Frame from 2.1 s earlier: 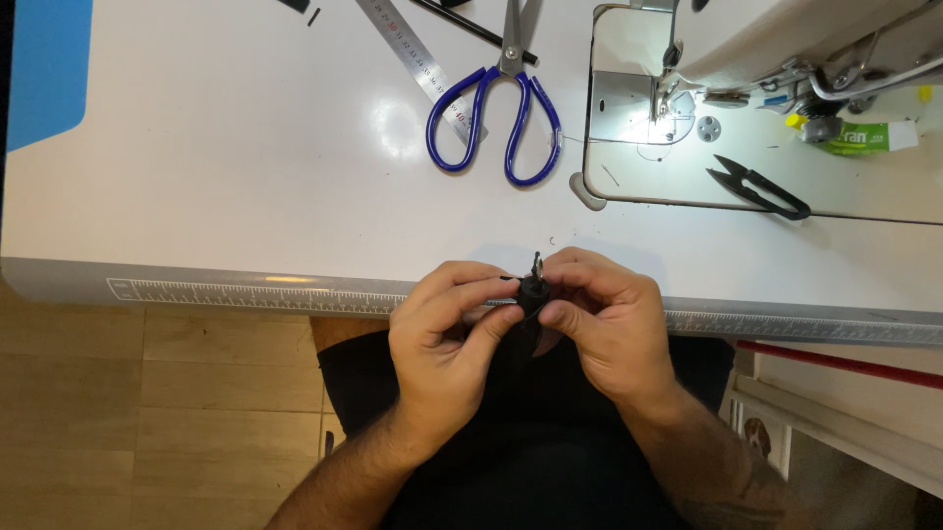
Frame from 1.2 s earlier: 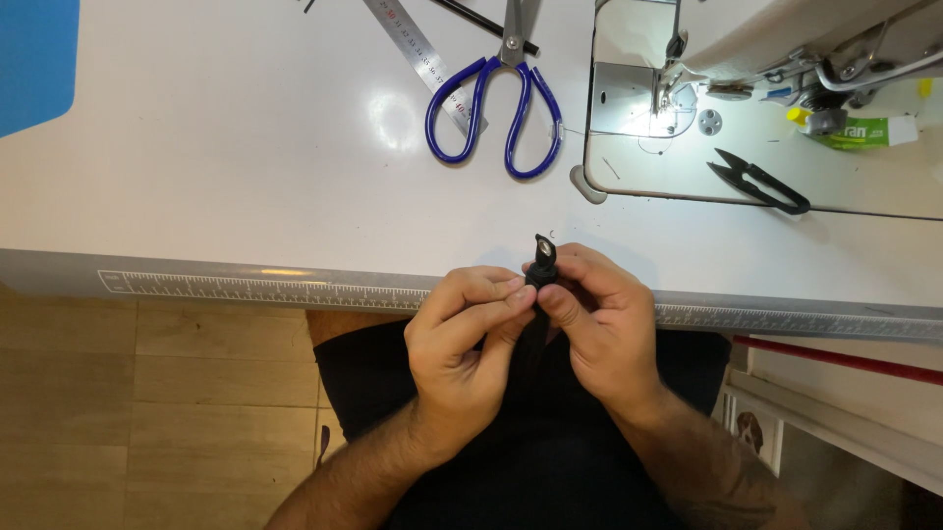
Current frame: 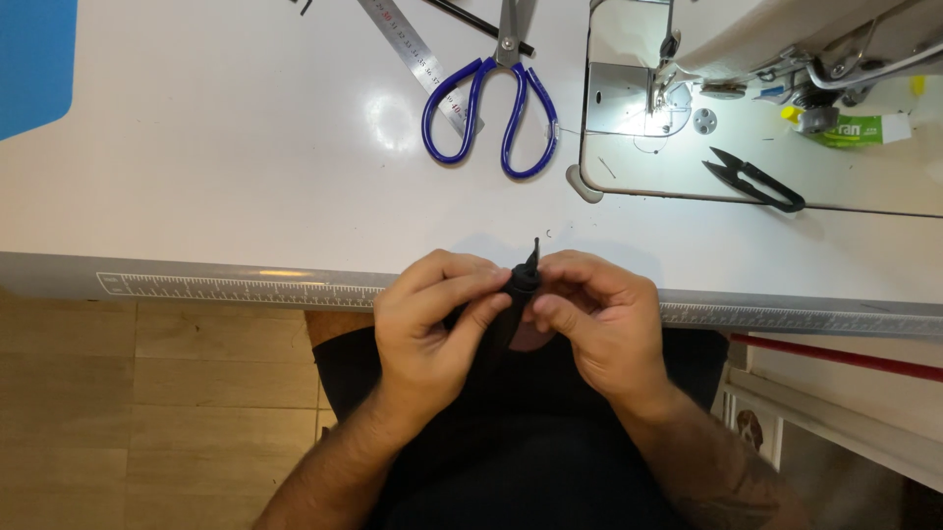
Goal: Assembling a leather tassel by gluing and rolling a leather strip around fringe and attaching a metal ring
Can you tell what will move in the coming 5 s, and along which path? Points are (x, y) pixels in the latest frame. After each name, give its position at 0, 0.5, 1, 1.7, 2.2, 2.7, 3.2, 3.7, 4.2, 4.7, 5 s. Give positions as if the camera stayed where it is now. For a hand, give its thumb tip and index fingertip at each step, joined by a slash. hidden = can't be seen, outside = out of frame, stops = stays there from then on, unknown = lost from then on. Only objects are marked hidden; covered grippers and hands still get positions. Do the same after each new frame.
black leather tassel with metal eyelet: (519, 294) (521, 294) (514, 296) (551, 306) (565, 315) (561, 303) (577, 302) (579, 308) (587, 308) (601, 314) (589, 322)
left hand: (513, 291)/(511, 277) (517, 287)/(508, 276) (507, 272)/(502, 256) (361, 261)/(421, 264) (256, 381)/(373, 265) (577, 326)/(571, 281) (588, 321)/(576, 295) (576, 313)/(573, 296) (599, 320)/(584, 290) (598, 350)/(595, 340) (574, 360)/(588, 341)
right hand: (529, 302)/(535, 280) (530, 303)/(535, 278) (525, 293)/(536, 264) (577, 296)/(560, 264) (600, 300)/(574, 278) (592, 309)/(575, 271) (584, 314)/(583, 273) (576, 314)/(580, 284) (594, 310)/(594, 287) (591, 328)/(599, 299) (580, 340)/(586, 310)

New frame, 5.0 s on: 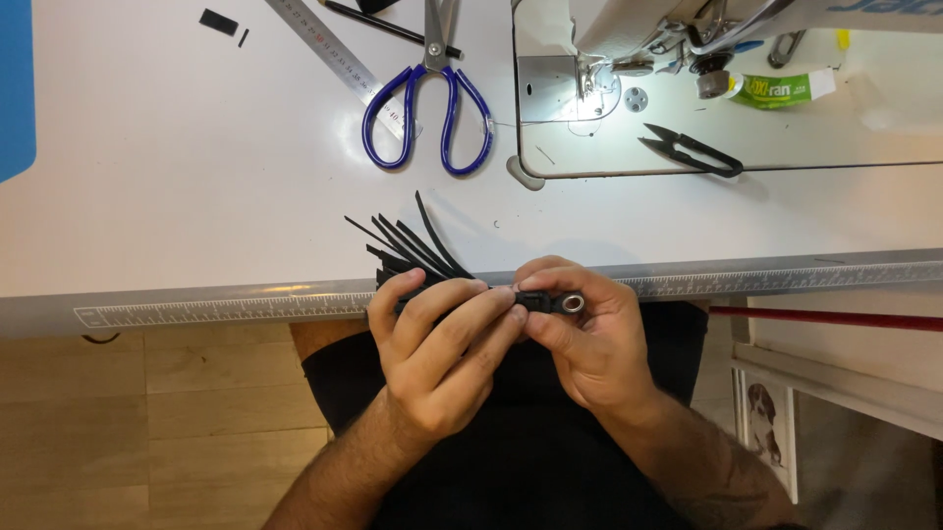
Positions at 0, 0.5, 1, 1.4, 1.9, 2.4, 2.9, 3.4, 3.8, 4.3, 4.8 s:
black leather tassel with metal eyelet: (523, 299) (521, 303) (475, 270) (460, 251) (449, 264) (454, 274) (455, 282) (440, 281) (432, 281) (420, 278) (430, 280)
left hand: (497, 333)/(519, 316) (498, 324)/(511, 307) (481, 293)/(498, 289) (476, 282)/(469, 262) (468, 303)/(465, 287) (463, 314)/(468, 308) (455, 336)/(465, 314) (425, 339)/(445, 306) (426, 332)/(424, 308) (421, 330)/(423, 306) (425, 337)/(435, 318)
right hand: (524, 318)/(528, 289) (527, 326)/(523, 287) (551, 294)/(516, 273) (511, 276)/(488, 257) (480, 283)/(469, 276) (477, 303)/(478, 295) (463, 320)/(473, 313) (448, 317)/(457, 321) (429, 316)/(439, 314) (422, 303)/(435, 313) (427, 324)/(448, 316)

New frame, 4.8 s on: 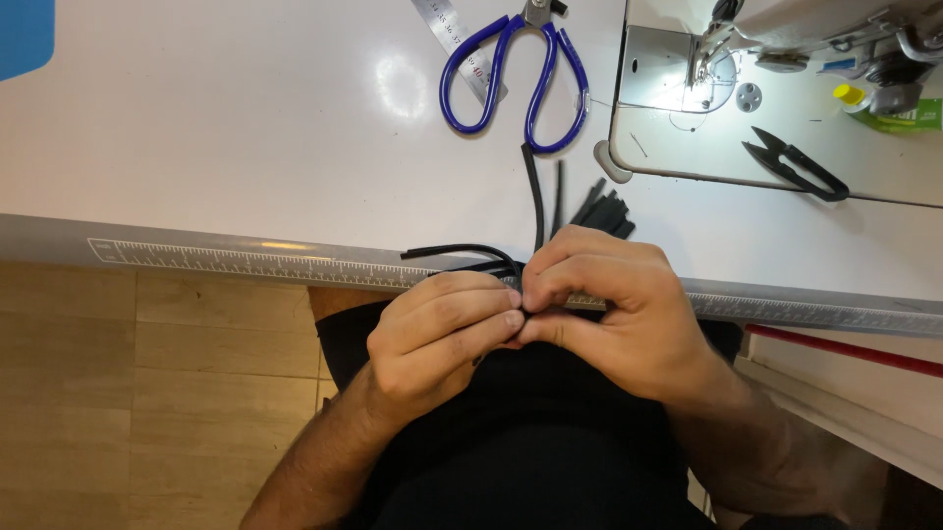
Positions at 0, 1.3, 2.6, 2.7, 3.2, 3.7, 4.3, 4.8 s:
black leather tassel with metal eyelet: (520, 274) (492, 320) (502, 320) (504, 323) (509, 348) (492, 316) (510, 316) (525, 315)
left hand: (512, 340)/(521, 318) (505, 346)/(472, 306) (502, 334)/(486, 326) (503, 332)/(490, 330) (503, 358)/(502, 333) (490, 326)/(485, 280) (502, 324)/(496, 252) (516, 323)/(497, 314)
right hand: (506, 322)/(533, 317) (518, 315)/(525, 329) (504, 317)/(555, 305) (505, 320)/(560, 315) (518, 364)/(551, 321) (516, 320)/(532, 311) (527, 326)/(509, 281) (531, 328)/(520, 288)

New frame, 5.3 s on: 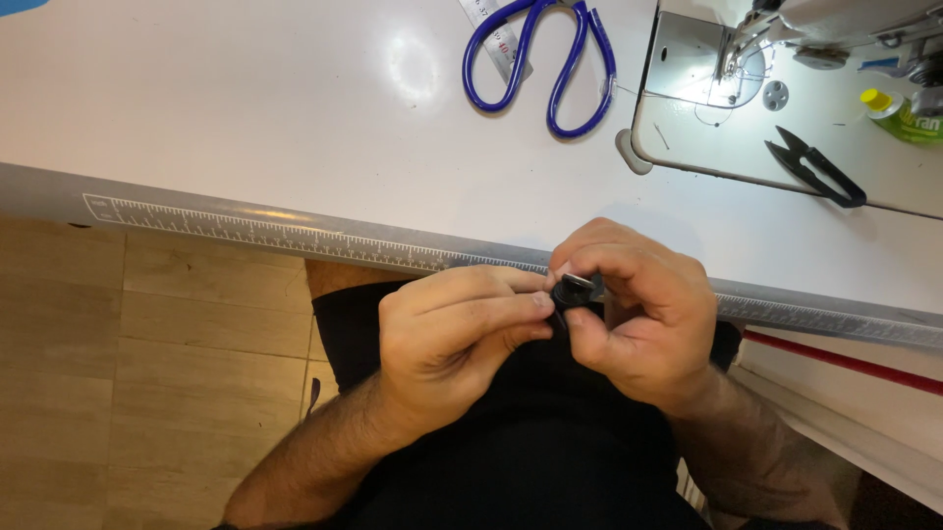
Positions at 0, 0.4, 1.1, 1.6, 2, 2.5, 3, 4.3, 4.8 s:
black leather tassel with metal eyelet: (569, 294) (549, 286) (555, 279) (569, 274) (563, 276) (562, 281) (552, 275) (519, 232) (528, 201)
left hand: (544, 322)/(548, 310) (525, 294)/(532, 294) (546, 300)/(540, 297) (558, 295)/(561, 271) (536, 278)/(554, 262) (536, 277)/(563, 259) (548, 276)/(551, 250) (560, 255)/(549, 233) (540, 259)/(539, 246)
right hand: (562, 301)/(566, 272) (545, 296)/(554, 265) (552, 295)/(556, 268) (560, 300)/(589, 271) (554, 301)/(574, 248) (552, 291)/(567, 265) (555, 289)/(573, 265) (564, 244)/(568, 241) (574, 223)/(583, 222)

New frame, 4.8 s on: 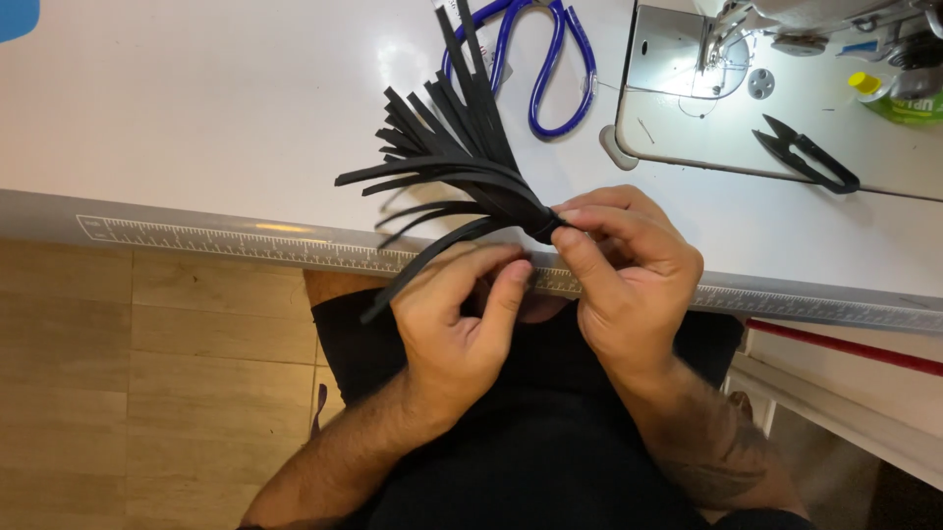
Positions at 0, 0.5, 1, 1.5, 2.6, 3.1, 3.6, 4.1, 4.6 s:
black leather tassel with metal eyelet: (508, 203) (495, 225) (504, 234) (503, 257) (487, 262) (488, 272) (499, 295) (497, 288) (497, 278)
left hand: (521, 261)/(521, 248) (520, 260)/(525, 233) (520, 265)/(523, 264) (533, 290)/(534, 262) (529, 287)/(519, 260) (534, 300)/(527, 269) (560, 316)/(531, 289) (535, 303)/(532, 266) (543, 294)/(528, 255)
right hand: (557, 223)/(565, 221) (549, 244)/(552, 242) (538, 277)/(553, 261) (542, 278)/(584, 288) (527, 282)/(560, 287) (556, 293)/(555, 274) (561, 297)/(562, 286) (554, 270)/(562, 271) (556, 277)/(553, 269)

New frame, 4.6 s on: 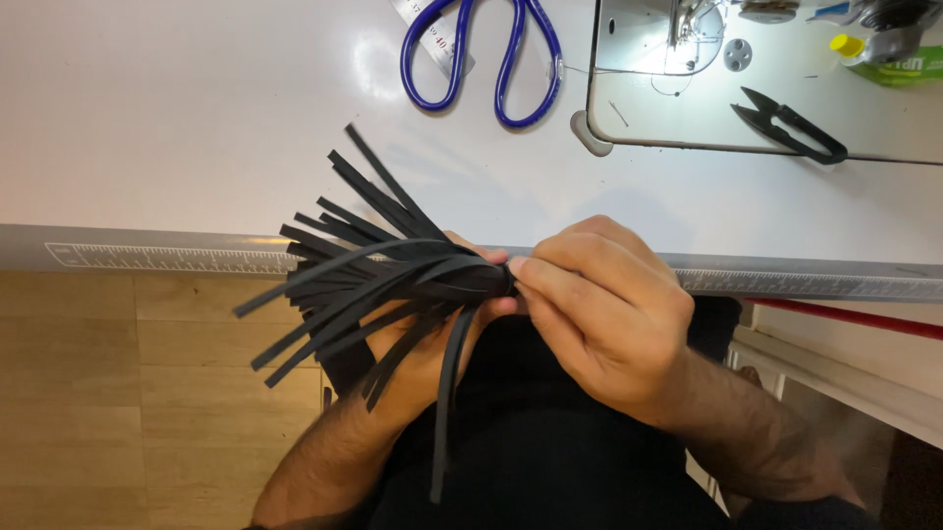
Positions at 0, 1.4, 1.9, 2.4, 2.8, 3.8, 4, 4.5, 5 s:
black leather tassel with metal eyelet: (464, 278) (528, 238) (503, 259) (489, 266) (503, 262) (514, 261) (513, 261) (508, 258) (508, 275)
left hand: (515, 291)/(497, 252) (516, 273)/(521, 260) (499, 251)/(491, 247) (503, 280)/(489, 255) (513, 280)/(501, 249) (516, 273)/(508, 265) (508, 269)/(508, 254) (504, 266)/(508, 254) (498, 276)/(518, 280)
right hand: (521, 274)/(519, 265) (533, 258)/(526, 234) (595, 247)/(537, 195) (509, 288)/(528, 258) (522, 275)/(526, 240) (528, 267)/(529, 249) (521, 276)/(524, 252) (515, 271)/(517, 255) (518, 281)/(525, 265)

